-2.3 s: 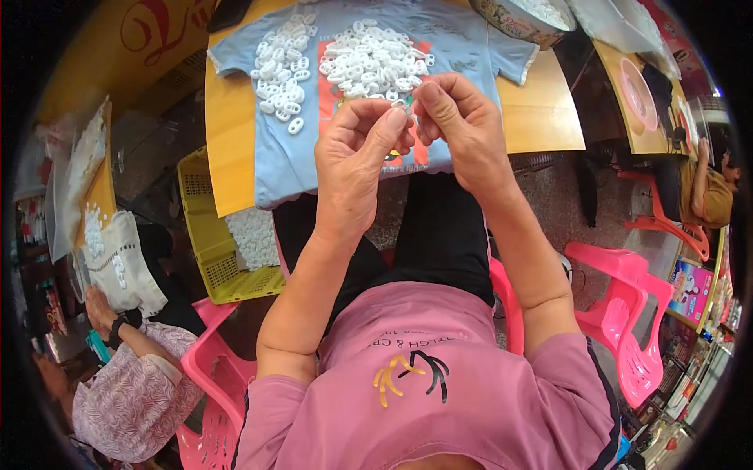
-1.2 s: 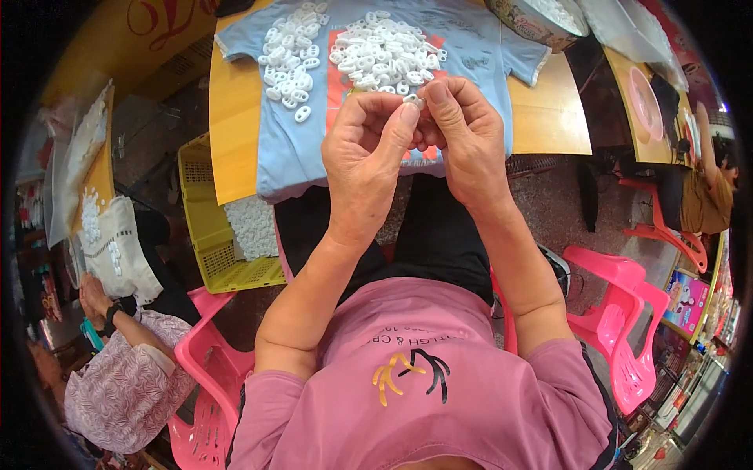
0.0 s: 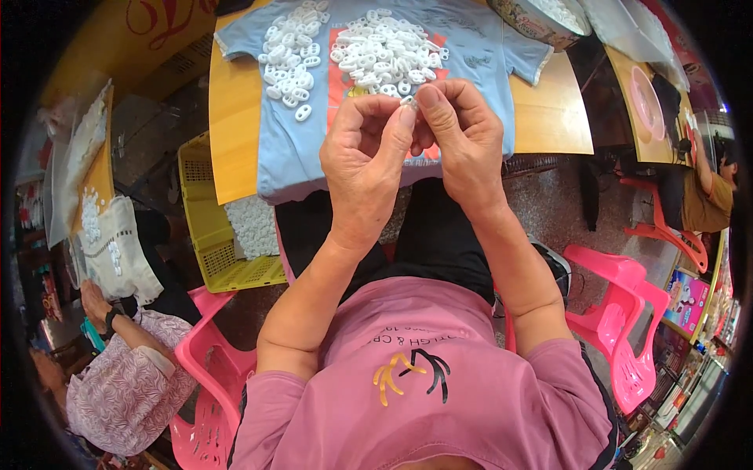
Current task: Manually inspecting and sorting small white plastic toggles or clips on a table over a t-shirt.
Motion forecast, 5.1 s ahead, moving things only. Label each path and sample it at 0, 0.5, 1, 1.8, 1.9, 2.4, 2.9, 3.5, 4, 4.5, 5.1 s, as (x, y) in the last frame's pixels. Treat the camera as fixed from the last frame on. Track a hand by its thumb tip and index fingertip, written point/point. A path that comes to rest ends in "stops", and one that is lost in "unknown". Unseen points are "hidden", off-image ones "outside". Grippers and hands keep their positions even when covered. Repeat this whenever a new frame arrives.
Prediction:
small white plastic toggle insert: (408, 102) (405, 102) (394, 102) (403, 135) (401, 139) (393, 156) (389, 148) (362, 137) (375, 132) (377, 129) (420, 108)
left hand: (408, 111)/(401, 108) (408, 112)/(401, 110) (388, 104)/(388, 106) (403, 139)/(400, 140) (399, 144)/(399, 144) (393, 162)/(390, 160) (385, 154)/(381, 155) (358, 143)/(358, 141) (372, 138)/(371, 137) (375, 134)/(373, 134) (415, 114)/(414, 112)
right hand: (428, 93)/(418, 98) (427, 91)/(415, 99) (415, 98)/(407, 102) (415, 135)/(417, 130) (421, 142)/(425, 136) (405, 156)/(409, 161) (397, 149)/(406, 160) (429, 82)/(428, 69) (430, 98)/(432, 89) (436, 96)/(433, 85) (461, 102)/(440, 94)

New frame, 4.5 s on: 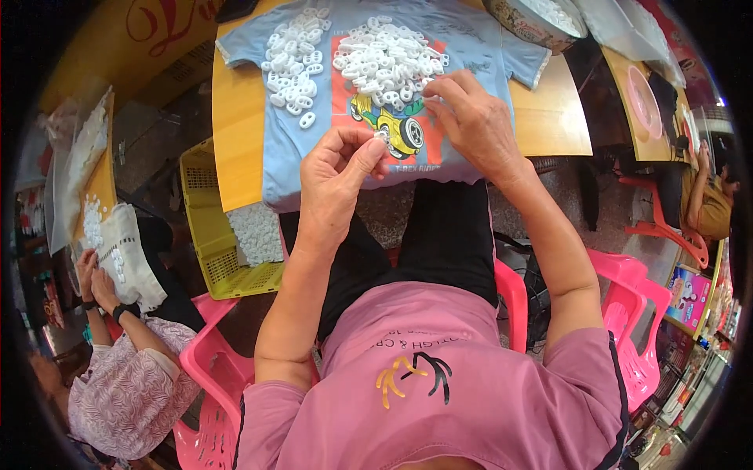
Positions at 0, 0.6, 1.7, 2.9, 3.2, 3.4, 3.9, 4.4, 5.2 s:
small white plastic toggle insert: (381, 135) (423, 115) (421, 123) (421, 127) stops
white oval plastic toggle shell: hidden (446, 108) (448, 114) (445, 116) (443, 118) (441, 120) (439, 119) (439, 119) (428, 126)
left hand: (379, 141)/(377, 140) (418, 120)/(417, 119) (417, 128)/(417, 126) (421, 133)/(419, 131) (420, 131)/(418, 131) (418, 132)/(416, 132) (416, 131)/(412, 130) (415, 130)/(411, 130) (414, 134)/(411, 136)
right hand: (437, 102)/(434, 92) (462, 108)/(442, 100) (462, 127)/(446, 98) (459, 123)/(446, 104) (456, 127)/(446, 106) (452, 129)/(444, 108) (449, 128)/(444, 108) (448, 128)/(443, 108) (439, 133)/(430, 112)

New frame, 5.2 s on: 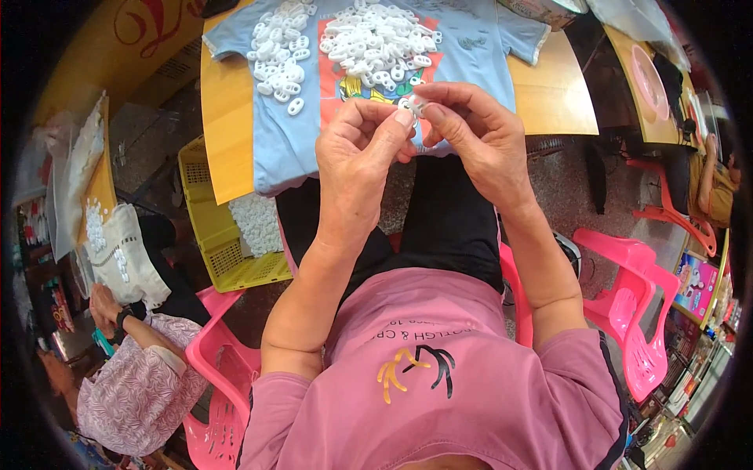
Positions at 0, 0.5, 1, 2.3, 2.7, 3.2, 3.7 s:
small white plastic toggle insert: (406, 105) (404, 112) (373, 144) hidden hidden hidden hidden
white oval plastic toggle shell: (419, 105) (406, 106) (375, 138) (231, 226) hidden hidden hidden
left hand: (404, 114)/(402, 116) (402, 114)/(401, 117) (364, 141)/(397, 121) (234, 227)/(227, 215) (289, 242)/(286, 222) (419, 154)/(421, 143) (401, 81)/(407, 75)
right hand: (431, 111)/(420, 90) (422, 112)/(410, 93) (394, 138)/(397, 68) (485, 65)/(486, 58) (488, 64)/(492, 59) (491, 49)/(495, 43) (494, 60)/(495, 53)

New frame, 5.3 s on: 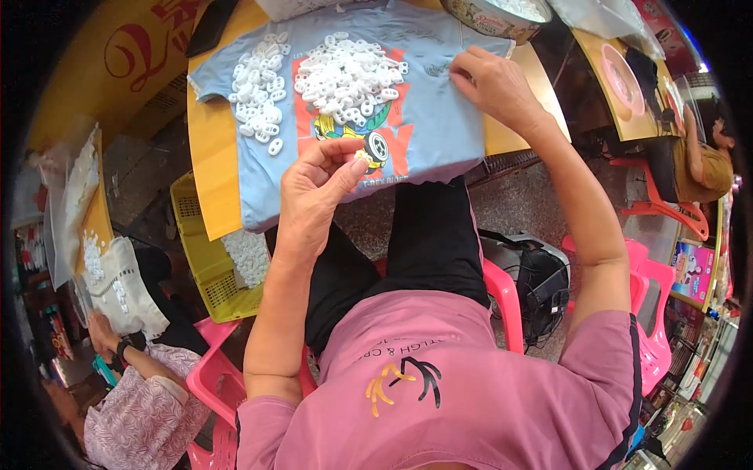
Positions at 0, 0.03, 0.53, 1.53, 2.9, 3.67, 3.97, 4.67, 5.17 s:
small white plastic toggle insert: (360, 155) (361, 155) (364, 136) (369, 141) (366, 133) (373, 143) (367, 145) (362, 133) (343, 133)
left hand: (362, 160)/(359, 146) (362, 162)/(360, 149) (366, 143)/(363, 133) (370, 147)/(370, 142) (358, 133)/(361, 133) (373, 144)/(372, 142) (361, 149)/(364, 148) (358, 137)/(360, 135) (337, 137)/(340, 135)
right hand: (458, 73)/(459, 65) (459, 72)/(460, 64) (427, 96)/(412, 87) (394, 127)/(377, 133) (388, 131)/(378, 127) (389, 145)/(389, 140) (384, 148)/(384, 144) (404, 112)/(401, 108) (419, 64)/(424, 56)

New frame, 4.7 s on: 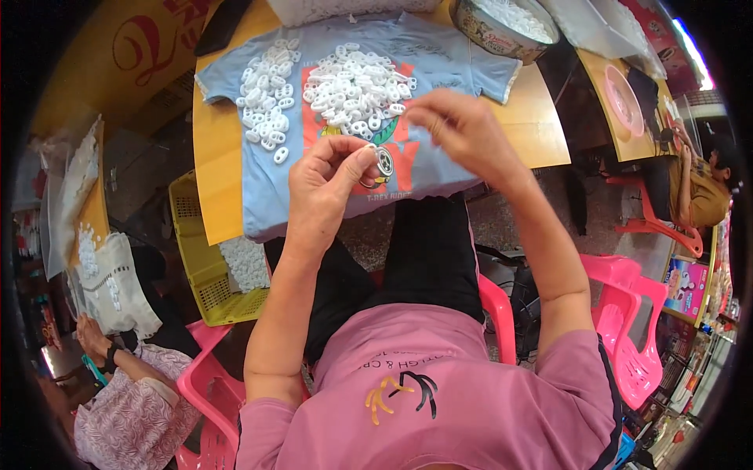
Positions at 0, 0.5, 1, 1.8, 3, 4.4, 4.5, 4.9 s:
small white plastic toggle insert: (371, 147) (351, 145) (352, 144) (365, 146) (370, 146) (370, 152) (370, 151) (350, 183)
white oval plastic toggle shell: (397, 109) (397, 109) (398, 110) (384, 131) (386, 132) (371, 148) (372, 148) (353, 174)
left hand: (367, 151)/(368, 149) (346, 149)/(348, 147) (345, 148)/(347, 145) (359, 150)/(364, 141) (368, 149)/(367, 148) (367, 158)/(365, 154) (365, 160)/(362, 152) (352, 188)/(371, 154)
right hand: (413, 128)/(410, 123) (430, 80)/(435, 73) (408, 113)/(412, 101) (389, 139)/(384, 113) (402, 135)/(390, 119) (388, 153)/(380, 136) (386, 152)/(379, 134) (376, 174)/(368, 121)

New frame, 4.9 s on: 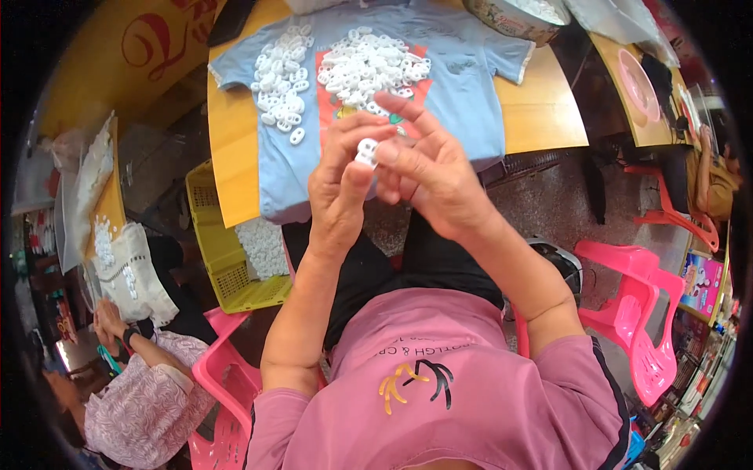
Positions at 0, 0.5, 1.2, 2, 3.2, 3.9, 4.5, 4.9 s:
white oval plastic toggle shell: (367, 149) (335, 164) (210, 236) hidden hidden hidden hidden hidden
small white plastic toggle insert: hidden hidden hidden hidden (437, 110) (438, 115) (434, 113) (423, 95)
left hand: (366, 163)/(385, 131) (329, 180)/(371, 156) (209, 253)/(216, 216) (322, 234)/(325, 216) (434, 117)/(434, 104) (434, 120)/(436, 111) (430, 116)/(432, 109) (421, 98)/(425, 93)
right hand: (390, 149)/(381, 100) (357, 171)/(356, 102) (423, 106)/(420, 96) (414, 90)/(416, 83) (454, 112)/(438, 120) (454, 51)/(456, 45) (457, 43)/(456, 41) (455, 76)/(443, 69)

